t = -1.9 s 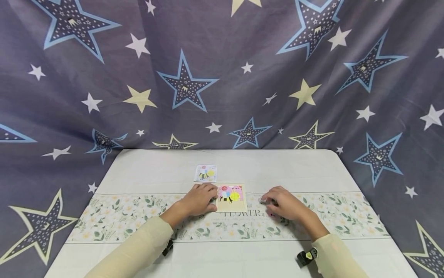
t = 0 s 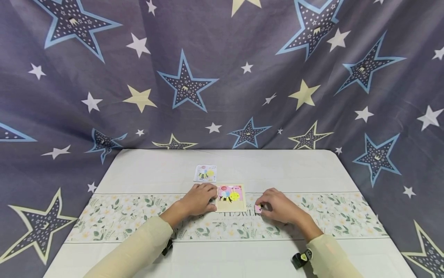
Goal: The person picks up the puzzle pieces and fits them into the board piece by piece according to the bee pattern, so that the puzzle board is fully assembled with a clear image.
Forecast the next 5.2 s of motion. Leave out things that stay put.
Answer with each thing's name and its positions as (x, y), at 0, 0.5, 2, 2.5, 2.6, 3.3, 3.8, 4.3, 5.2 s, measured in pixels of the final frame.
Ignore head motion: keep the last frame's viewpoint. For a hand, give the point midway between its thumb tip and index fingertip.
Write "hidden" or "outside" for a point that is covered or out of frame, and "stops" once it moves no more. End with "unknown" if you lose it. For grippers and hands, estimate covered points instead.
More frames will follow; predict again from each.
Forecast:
pink corner puzzle piece with dark spot: (258, 209) (245, 207) (221, 206) stops
right hand: (252, 208) (240, 205) (217, 204) (218, 205) (218, 205) (233, 200) (248, 201) (262, 202) (276, 212)

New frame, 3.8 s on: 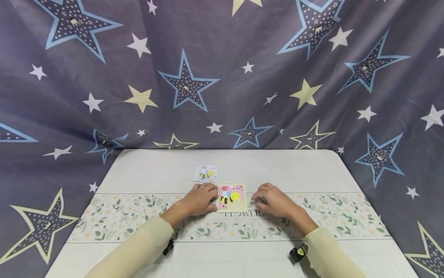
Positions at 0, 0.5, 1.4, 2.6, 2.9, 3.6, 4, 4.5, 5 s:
pink puzzle piece with bee stripes: hidden hidden (284, 213) (273, 210) (266, 208) (247, 205) (235, 205) (230, 205) (229, 206)
right hand: (249, 201) (264, 202) (278, 212) (268, 208) (261, 206) (243, 203) (232, 203) (227, 204) (225, 204)

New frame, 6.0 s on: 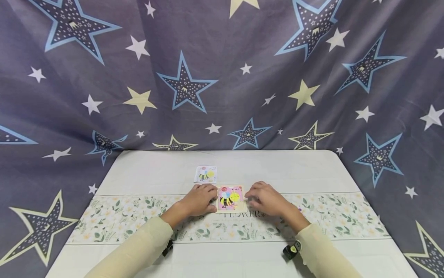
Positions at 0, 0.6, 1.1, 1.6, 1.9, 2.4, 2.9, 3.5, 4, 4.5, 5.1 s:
pink puzzle piece with yellow patch: hidden hidden hidden (297, 212) (298, 213) (297, 213) (291, 210) (270, 205) (254, 204) (241, 205) (238, 206)
right hand: (243, 199) (265, 198) (280, 203) (290, 210) (291, 213) (290, 212) (284, 209) (263, 205) (247, 204) (235, 204) (232, 205)

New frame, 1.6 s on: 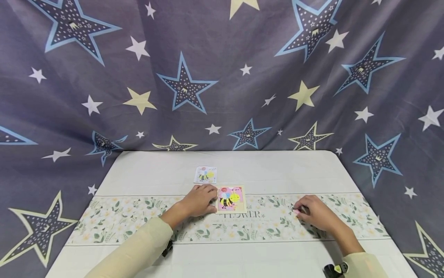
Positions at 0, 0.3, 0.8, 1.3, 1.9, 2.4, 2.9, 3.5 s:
pink puzzle piece with yellow patch: (297, 212) (298, 213) (297, 213) (291, 210) (270, 205) (254, 205) (241, 205) (238, 206)
right hand: (290, 211) (291, 214) (290, 213) (284, 210) (262, 205) (247, 205) (235, 204) (232, 205)

